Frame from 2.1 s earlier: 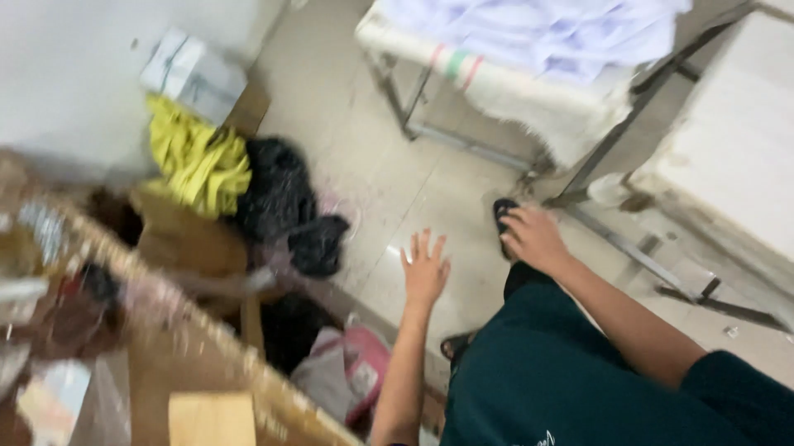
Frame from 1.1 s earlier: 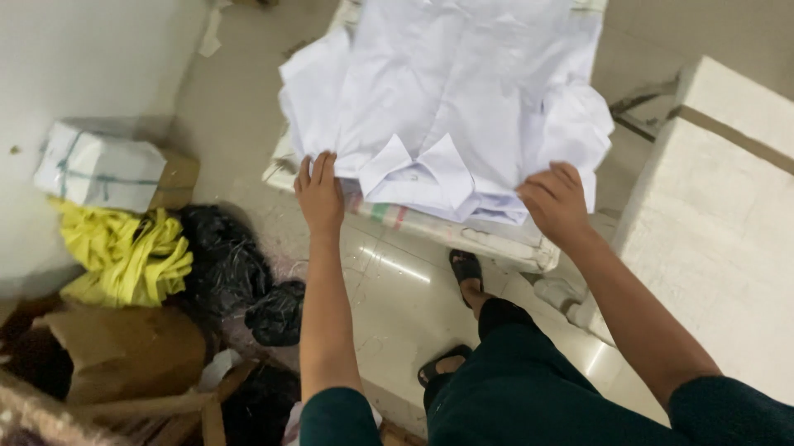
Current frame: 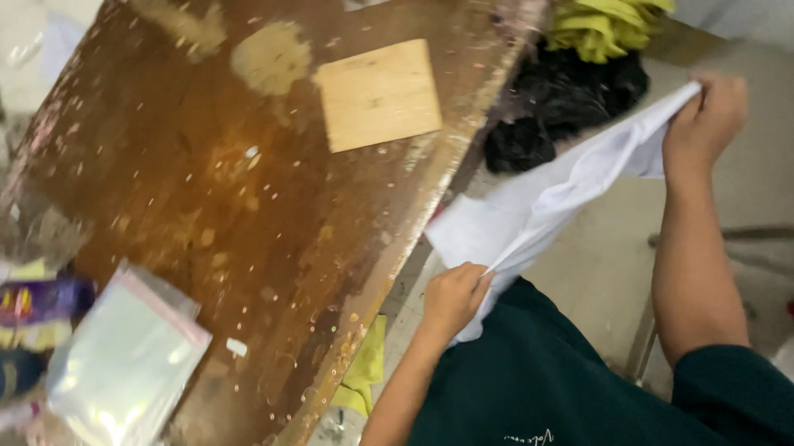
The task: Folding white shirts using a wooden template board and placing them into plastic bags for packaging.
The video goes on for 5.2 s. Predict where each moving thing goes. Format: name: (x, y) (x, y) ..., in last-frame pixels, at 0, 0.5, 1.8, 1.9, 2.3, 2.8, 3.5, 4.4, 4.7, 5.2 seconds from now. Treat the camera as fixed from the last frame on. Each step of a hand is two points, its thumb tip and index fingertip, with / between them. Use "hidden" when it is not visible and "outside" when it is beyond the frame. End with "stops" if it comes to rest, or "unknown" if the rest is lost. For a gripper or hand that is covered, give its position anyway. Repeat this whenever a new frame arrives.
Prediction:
white collared shirt: (558, 198) (370, 121) (310, 197) (311, 198) (309, 204) (309, 204) (309, 204) (342, 193) (338, 198) (304, 189)
wooden template board: (378, 95) (378, 95) (378, 95) (378, 95) (385, 91) (301, 103) (294, 265) (277, 269) stops
left hand: (489, 274)/(484, 275) (365, 258)/(373, 264) (267, 239)/(251, 241) (268, 240)/(251, 242) (308, 268)/(286, 268) (277, 307)/(268, 302) (273, 336)/(271, 334) (380, 303)/(372, 312) (361, 312)/(359, 312) (270, 261)/(277, 258)
right hand: (696, 95)/(689, 82) (258, 67)/(258, 64) (345, 127)/(341, 111) (348, 118)/(343, 101) (358, 71)/(383, 36) (269, 91)/(278, 78) (280, 253)/(268, 241) (439, 170)/(453, 158) (432, 168)/(441, 163) (369, 142)/(377, 135)

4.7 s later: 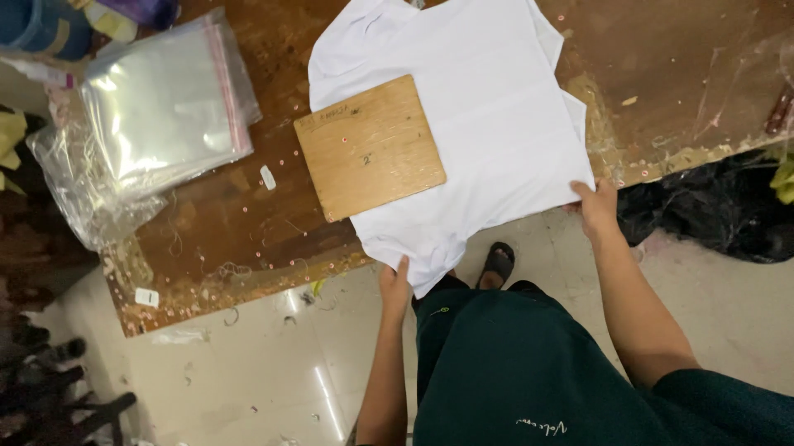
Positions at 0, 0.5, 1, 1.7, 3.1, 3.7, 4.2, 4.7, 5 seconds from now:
white collared shirt: (465, 130) (442, 92) (445, 88) (451, 78) (440, 70) (441, 75) (444, 101) (449, 110) (446, 111)
left hand: (404, 254)/(399, 247) (360, 136)/(365, 136) (400, 186)/(392, 167) (382, 122)/(372, 115) (392, 146)/(376, 124) (331, 39)/(308, 46) (339, 127)/(340, 126) (343, 139)/(343, 140) (351, 104)/(341, 113)
right hand: (572, 180)/(581, 182) (547, 106)/(560, 104) (538, 126)/(559, 105) (511, 69)/(519, 55) (424, 145)/(414, 118) outside (535, 55)/(530, 49) (540, 70)/(537, 69) (439, 61)/(441, 56)

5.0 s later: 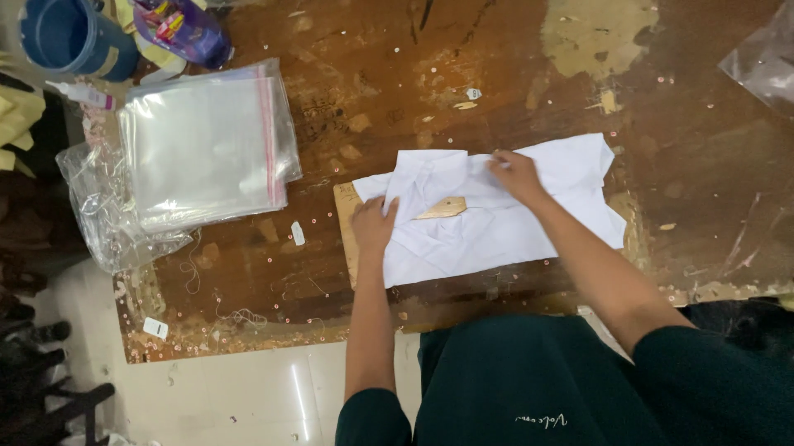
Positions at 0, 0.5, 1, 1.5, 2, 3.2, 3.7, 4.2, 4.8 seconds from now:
white collared shirt: (490, 211) (485, 203) (491, 212) (491, 209) (484, 209) (405, 233) (389, 229) (367, 222) (424, 214)
wooden template board: (347, 217) (347, 217) (347, 217) (347, 217) (347, 217) (347, 217) (347, 217) (374, 215) (483, 262)
left hand: (400, 199)/(387, 200) (404, 244)/(405, 240) (430, 230)/(429, 214) (422, 198)/(401, 177) (597, 265)/(599, 234) (377, 281)/(375, 280) (362, 288)/(356, 294) (355, 294)/(352, 303) (427, 304)/(426, 292)
right hand: (492, 165)/(494, 157) (484, 212)/(476, 206) (456, 224)/(449, 205) (571, 174)/(599, 153) (581, 149)/(588, 126) (369, 192)/(367, 190) (357, 186)/(352, 173) (394, 174)/(385, 163) (494, 197)/(480, 187)

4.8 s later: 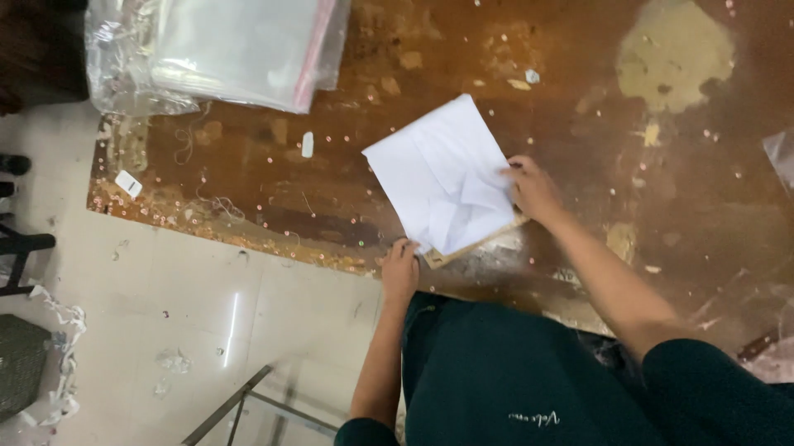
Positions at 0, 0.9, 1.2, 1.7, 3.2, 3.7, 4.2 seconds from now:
white collared shirt: (444, 173) (451, 180) (456, 177) (460, 173) (483, 180) (468, 177) (485, 184)
wooden template board: (478, 243) (482, 248) (480, 250) (595, 312) (652, 209) stops
clear plastic bag: hidden hidden hidden hidden hidden (246, 4) (294, 27)
left hand: (412, 258)/(416, 246) (405, 221)/(400, 217) (443, 167)/(442, 144) (460, 178)/(457, 151) (482, 227)/(482, 210) (297, 69)/(285, 60) (341, 82)/(340, 80)
right hand: (515, 185)/(506, 170) (533, 225)/(532, 227) (482, 252)/(479, 255) (649, 353)/(641, 362) (470, 185)/(478, 190) (463, 179)/(471, 191) (481, 189)/(491, 203)

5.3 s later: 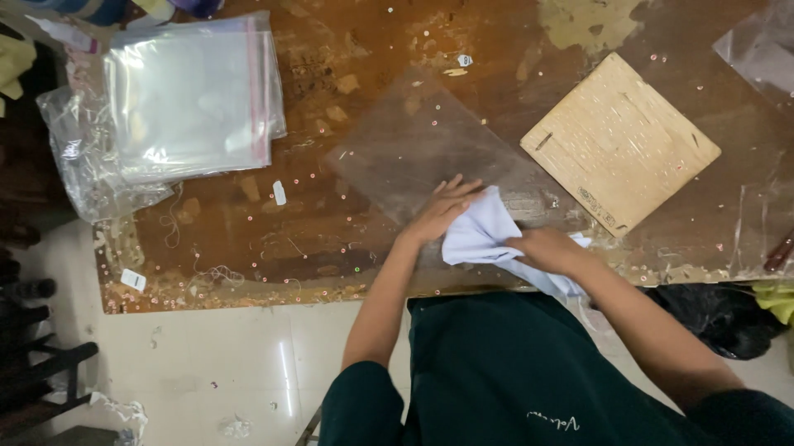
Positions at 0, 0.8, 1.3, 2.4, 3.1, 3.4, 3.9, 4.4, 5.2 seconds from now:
white collared shirt: (490, 235) (460, 172) (473, 180) (455, 154) (443, 128) (440, 135) (435, 133) (439, 137) (439, 138)
clear plastic bag: (428, 161) (466, 186) (478, 182) (458, 156) (446, 140) (444, 146) stops
left hand: (466, 197)/(484, 193) (545, 287)/(562, 265) (445, 224)/(415, 211) (456, 254)/(423, 223) (422, 234)/(422, 232) (419, 241)/(420, 232) (398, 220)/(407, 221) (412, 230)/(420, 232) (403, 232)/(411, 233)
right hand: (521, 258)/(507, 246) (456, 215)/(471, 185) (451, 271)/(442, 243) (513, 231)/(518, 219) (479, 231)/(482, 209) (427, 242)/(425, 235) (468, 239)/(468, 230) (435, 251)/(430, 245) (452, 243)/(452, 239)

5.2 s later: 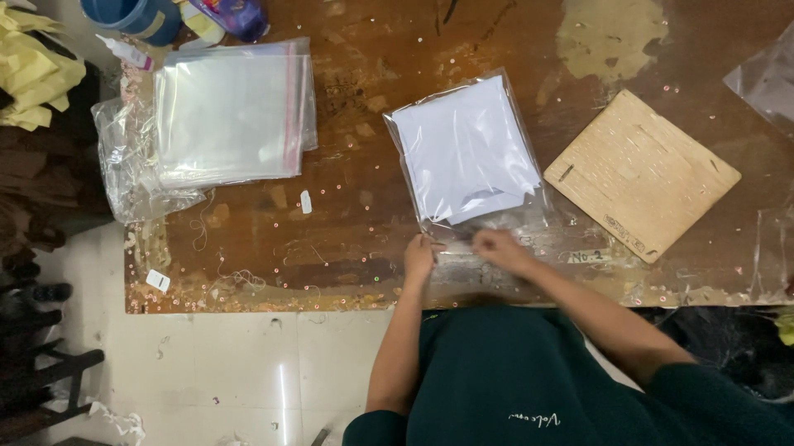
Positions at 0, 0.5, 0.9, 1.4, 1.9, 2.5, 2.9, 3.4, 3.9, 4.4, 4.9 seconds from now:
white collared shirt: (465, 151) (459, 152) (465, 149) (459, 152) (460, 149) (458, 154) (461, 164) (461, 156) (469, 172) (470, 172) (466, 167)
left hand: (427, 239)/(434, 241) (464, 248)/(453, 222) (460, 219)/(460, 219) (465, 232)/(477, 211) (461, 238)/(461, 212) (432, 255)/(435, 252) (425, 259)/(428, 250) (422, 245)/(421, 241) (417, 231)/(414, 236) (462, 251)/(450, 220) (421, 215)/(414, 209)
right hand: (475, 251)/(475, 248) (722, 236)/(723, 229) (461, 238)/(460, 213) (460, 220)/(455, 196) (480, 226)/(477, 200) (549, 208)/(543, 205) (543, 222)/(542, 220) (541, 209)/(541, 206) (537, 208)/(544, 210) (494, 248)/(492, 215) (478, 239)/(469, 202)

